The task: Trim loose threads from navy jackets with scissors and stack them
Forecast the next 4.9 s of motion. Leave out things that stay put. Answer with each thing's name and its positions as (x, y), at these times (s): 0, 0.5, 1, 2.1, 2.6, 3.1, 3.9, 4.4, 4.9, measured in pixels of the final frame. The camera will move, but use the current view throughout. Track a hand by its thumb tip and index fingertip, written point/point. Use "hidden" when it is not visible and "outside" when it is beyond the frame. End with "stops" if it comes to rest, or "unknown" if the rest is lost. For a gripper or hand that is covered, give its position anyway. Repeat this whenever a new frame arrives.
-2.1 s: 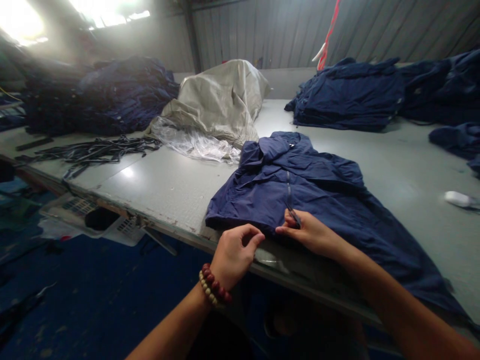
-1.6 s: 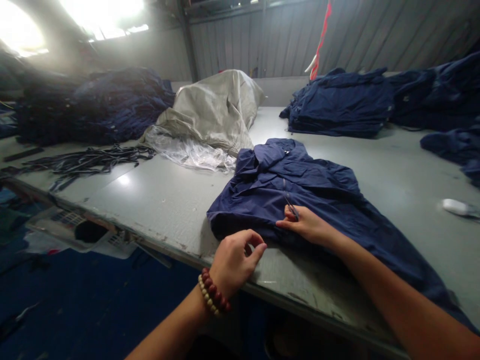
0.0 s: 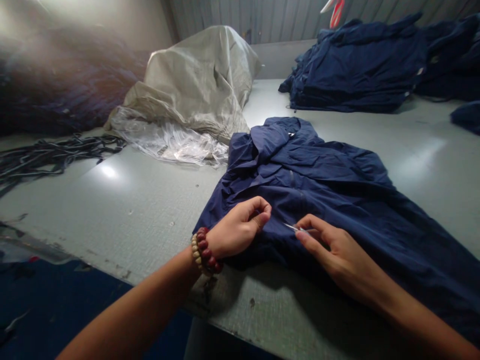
navy hooded jacket: (294, 191) (294, 192) (294, 193) (293, 193) (293, 193) (293, 193) (293, 193) (294, 205) (286, 204)
metal thread snips: (303, 231) (301, 242) (297, 240) (335, 235) (473, 298) outside outside outside outside
left hand: (273, 215)/(267, 221) (276, 215)/(270, 222) (279, 218)/(272, 226) (294, 219)/(279, 223) (414, 284)/(371, 278) outside (286, 300)/(298, 272) (200, 288)/(207, 279) (224, 228)/(229, 232)
right hand: (294, 232)/(296, 241) (291, 245)/(288, 241) (289, 246)/(283, 239) (304, 242)/(303, 226) (413, 304)/(377, 284) outside outside outside outside

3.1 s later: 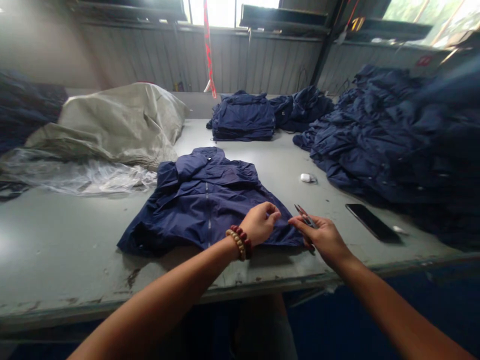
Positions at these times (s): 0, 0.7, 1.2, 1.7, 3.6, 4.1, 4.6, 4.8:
navy hooded jacket: (208, 198) (208, 198) (202, 204) (203, 206) (195, 219) (193, 226) (196, 227) (198, 224)
metal thread snips: (306, 217) (328, 240) (317, 241) (289, 222) (295, 256) (284, 239) (275, 226) (281, 230)
left hand: (278, 214)/(278, 217) (185, 256)/(192, 237) (113, 260)/(121, 257) (143, 229)/(151, 233) (123, 308)/(132, 241) outside (155, 261)/(150, 229) (151, 271)/(148, 234)
right hand: (290, 220)/(290, 224) (304, 246)/(306, 234) (301, 240)/(303, 244) (277, 223)/(283, 222) (276, 266)/(281, 230) unknown

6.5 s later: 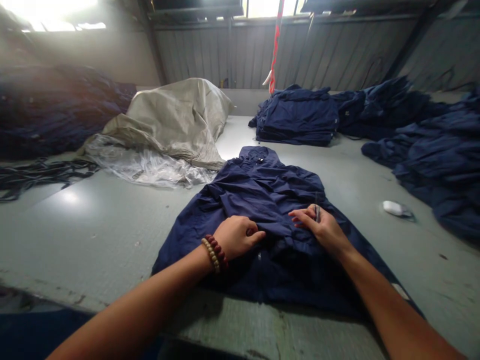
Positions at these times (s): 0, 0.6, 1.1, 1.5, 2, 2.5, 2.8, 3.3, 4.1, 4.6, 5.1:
metal thread snips: (317, 213) (305, 220) (324, 220) (321, 210) (310, 211) (308, 212) (308, 211) (321, 214) (358, 233) (351, 232) (320, 216)
left hand: (266, 233)/(255, 241) (270, 232)/(259, 228) (269, 218)/(267, 219) (256, 209)/(260, 214) (262, 218)/(262, 220) (271, 229)/(279, 215) (275, 232)/(282, 216) (255, 225)/(244, 225) (282, 253)/(262, 245) (281, 245)/(282, 244) (269, 234)/(269, 238)
right hand: (296, 209)/(310, 218) (290, 232)/(294, 229) (294, 229)/(314, 230) (289, 221)/(310, 225) (303, 224)/(305, 220) (298, 216)/(298, 215) (293, 218)/(297, 218) (288, 232)/(312, 226) (305, 223)/(335, 234) (304, 224)/(329, 236) (317, 228)/(318, 233)

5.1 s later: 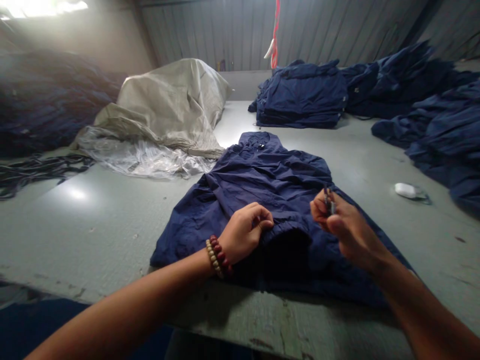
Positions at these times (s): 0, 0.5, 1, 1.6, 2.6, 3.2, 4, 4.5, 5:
metal thread snips: (329, 202) (292, 232) (291, 231) (289, 229) (289, 223) (289, 224) (314, 208) (298, 223) (299, 358)
left hand: (271, 223)/(271, 227) (273, 224)/(271, 229) (273, 224)/(271, 229) (269, 223)/(268, 228) (262, 218)/(264, 222) (263, 216)/(264, 221) (269, 209)/(264, 217) (271, 219)/(270, 224) (260, 338)/(256, 354)
right hand: (326, 215)/(326, 220) (285, 236)/(286, 233) (280, 232)/(285, 240) (280, 230)/(285, 230) (283, 226)/(285, 221) (284, 229)/(282, 220) (296, 210)/(294, 211) (274, 224)/(273, 228) outside

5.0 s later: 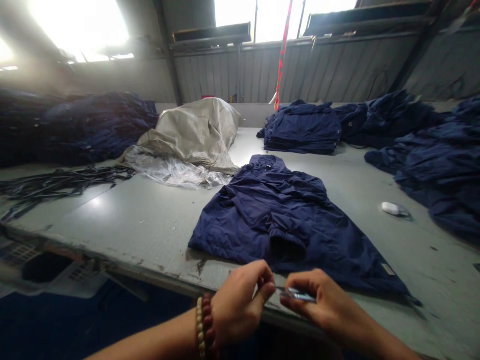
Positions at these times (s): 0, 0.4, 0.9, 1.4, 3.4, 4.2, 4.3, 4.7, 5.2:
navy hooded jacket: (270, 217) (270, 217) (274, 210) (258, 210) (270, 217) (268, 218) (273, 216) (269, 218) (269, 218)
metal thread snips: (297, 294) (315, 252) (330, 217) (266, 183) (380, 180) outside outside (342, 180) (302, 210)
left hand: (272, 284)/(270, 293) (277, 271)/(280, 254) (233, 188)/(237, 195) (152, 191)/(152, 191) (276, 184)/(271, 180) (312, 202)/(312, 188) (303, 215)/(302, 202) (292, 191)/(295, 196) (278, 201)/(274, 201)

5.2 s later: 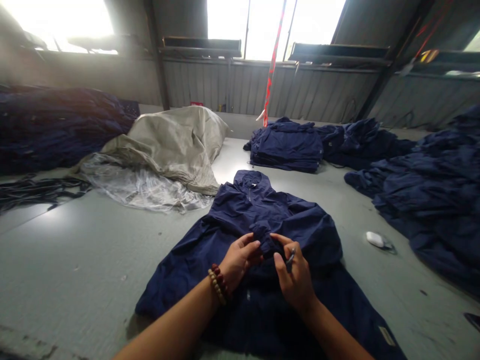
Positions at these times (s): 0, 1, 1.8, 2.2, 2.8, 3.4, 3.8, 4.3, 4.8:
navy hooded jacket: (251, 256) (251, 257) (251, 260) (251, 263) (251, 261) (251, 262) (250, 256) (246, 294) outside
metal thread snips: (291, 257) (297, 253) (300, 241) (298, 242) (300, 245) (308, 266) (317, 240) (310, 274) (406, 339)
left hand: (263, 242)/(258, 237) (262, 238)/(260, 243) (253, 235)/(256, 239) (255, 256)/(267, 259) (251, 239)/(256, 232) (250, 251)/(262, 249) (216, 196)/(215, 189) (217, 281)/(220, 247) (240, 298)/(252, 269)
right hand: (277, 254)/(280, 255) (269, 254)/(278, 256) (287, 255)/(297, 252) (291, 256)/(296, 255) (299, 253)/(296, 243) (281, 258)/(300, 269) (298, 236)/(305, 230) (291, 286)/(306, 269) (325, 312)/(323, 305)

